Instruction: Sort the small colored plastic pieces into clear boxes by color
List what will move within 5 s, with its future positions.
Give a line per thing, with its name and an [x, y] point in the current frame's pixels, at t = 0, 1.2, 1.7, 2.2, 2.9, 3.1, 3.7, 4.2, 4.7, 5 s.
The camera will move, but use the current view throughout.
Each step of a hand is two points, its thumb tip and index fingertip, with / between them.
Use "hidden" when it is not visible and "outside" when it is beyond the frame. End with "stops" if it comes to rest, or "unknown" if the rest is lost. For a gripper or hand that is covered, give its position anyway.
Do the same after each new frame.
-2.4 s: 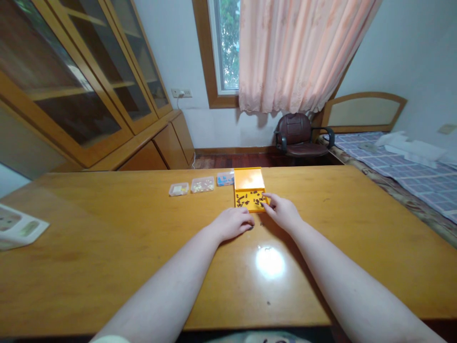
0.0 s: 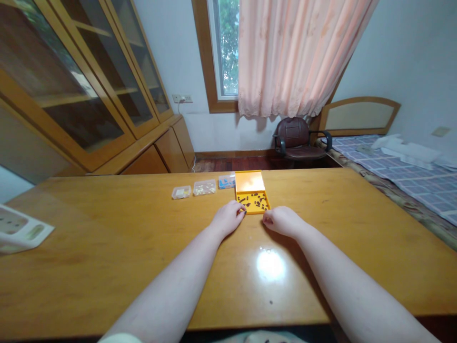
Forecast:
yellow hinged plastic box: [251, 195] [254, 197] [257, 198] [261, 200] [253, 205] [252, 206] [251, 203] [246, 202] stops
clear box of green pieces: hidden hidden [249, 180] [249, 180] [249, 180] [249, 180] [249, 180] [249, 180] [256, 184] [259, 184]
left hand: [244, 212]/[246, 212] [241, 210]/[240, 194] [236, 210]/[242, 198] [248, 218]/[246, 199] [245, 218]/[237, 189] [247, 216]/[240, 195] [246, 213]/[238, 196] stops
right hand: [267, 221]/[267, 224] [264, 202]/[265, 187] [273, 193]/[276, 185] [277, 191]/[277, 187] [268, 204]/[262, 196] [266, 204]/[261, 196] [258, 216]/[256, 197] [267, 194]/[267, 180] stops

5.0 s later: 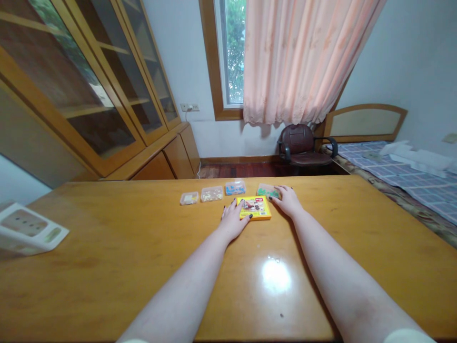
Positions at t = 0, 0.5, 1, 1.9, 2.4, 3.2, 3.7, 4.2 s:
clear box of green pieces: [269, 191] [264, 191] [258, 202] stops
clear box of blue pieces: [235, 189] [235, 189] [235, 189] [240, 189] [251, 187] [256, 198] stops
left hand: [250, 217]/[243, 202] [250, 218]/[238, 194] [236, 196]/[237, 188] [235, 194]/[234, 185] [245, 195]/[241, 178] [245, 214]/[252, 187] [246, 214]/[251, 189] [214, 200]/[207, 180]
right hand: [272, 198]/[273, 187] [268, 199]/[272, 181] [261, 212]/[260, 189] [267, 196]/[264, 184] [266, 198]/[266, 182] [260, 212]/[258, 190] stops

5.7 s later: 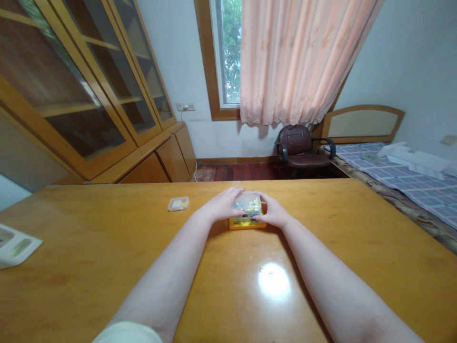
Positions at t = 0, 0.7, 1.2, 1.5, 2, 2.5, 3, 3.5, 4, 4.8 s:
small clear box of pale yellow pieces: [179, 203] [183, 202] [186, 201] [222, 178] [250, 195] stops
left hand: [243, 215]/[246, 190] [206, 184]/[201, 169] [190, 206]/[186, 199] [224, 186]/[223, 171] [254, 208]/[255, 189] [252, 207]/[253, 185] [247, 200]/[243, 178] [215, 188]/[222, 188] [226, 212]/[227, 203] [226, 214]/[222, 204]
right hand: [253, 219]/[251, 193] [253, 219]/[251, 193] [255, 213]/[252, 195] [254, 212]/[252, 196] [255, 212]/[252, 194] [255, 212]/[252, 195] [256, 214]/[253, 194] [255, 226]/[252, 195] [255, 230]/[261, 203] [252, 238]/[257, 203]

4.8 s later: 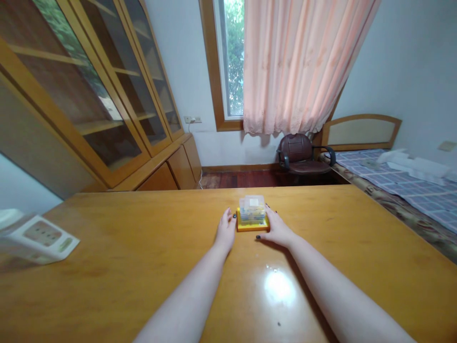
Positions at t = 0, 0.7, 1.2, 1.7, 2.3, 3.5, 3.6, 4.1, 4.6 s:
yellow hinged plastic box: [253, 223] [263, 223] [298, 213] [310, 210] [311, 212] [314, 216] stops
clear box of green pieces: [252, 219] [265, 218] [300, 209] [311, 206] [312, 207] stops
clear box of blue pieces: [252, 213] [265, 212] [301, 204] [313, 202] stops
clear box of white pieces: [252, 207] [266, 206] [302, 200] [315, 197] [316, 198] stops
small clear box of pale yellow pieces: [254, 201] [269, 202] [305, 196] [317, 193] stops
right hand: [257, 238]/[261, 206] [272, 232]/[278, 204] [293, 221]/[322, 208] [301, 216]/[335, 211] [302, 217]/[336, 212] [252, 223]/[259, 211] unknown

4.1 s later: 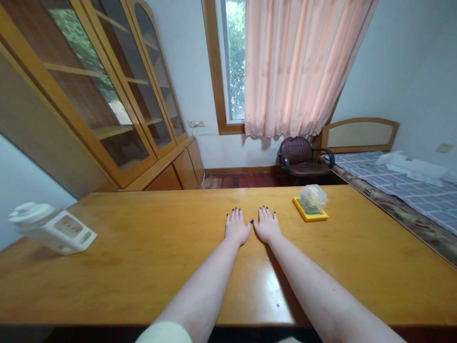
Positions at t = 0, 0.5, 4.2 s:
left hand: [251, 221]/[242, 210] [251, 221]/[242, 210] [244, 219]/[244, 226]

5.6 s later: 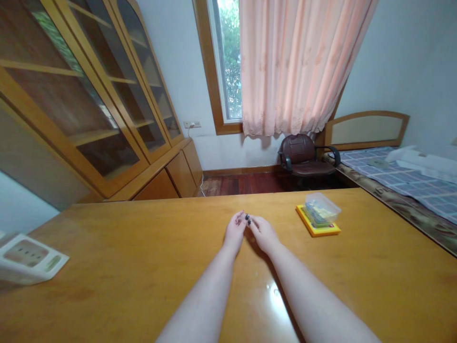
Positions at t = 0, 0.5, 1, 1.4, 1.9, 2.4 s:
left hand: [247, 217]/[244, 211] [250, 218]/[247, 211] [247, 218]/[242, 207] [251, 228]/[256, 213] [253, 226]/[252, 209] [245, 216]/[240, 207]
right hand: [249, 221]/[244, 217] [254, 220]/[250, 222] [258, 218]/[253, 216] [260, 219]/[254, 215] [261, 216]/[256, 211] [247, 226]/[246, 213]

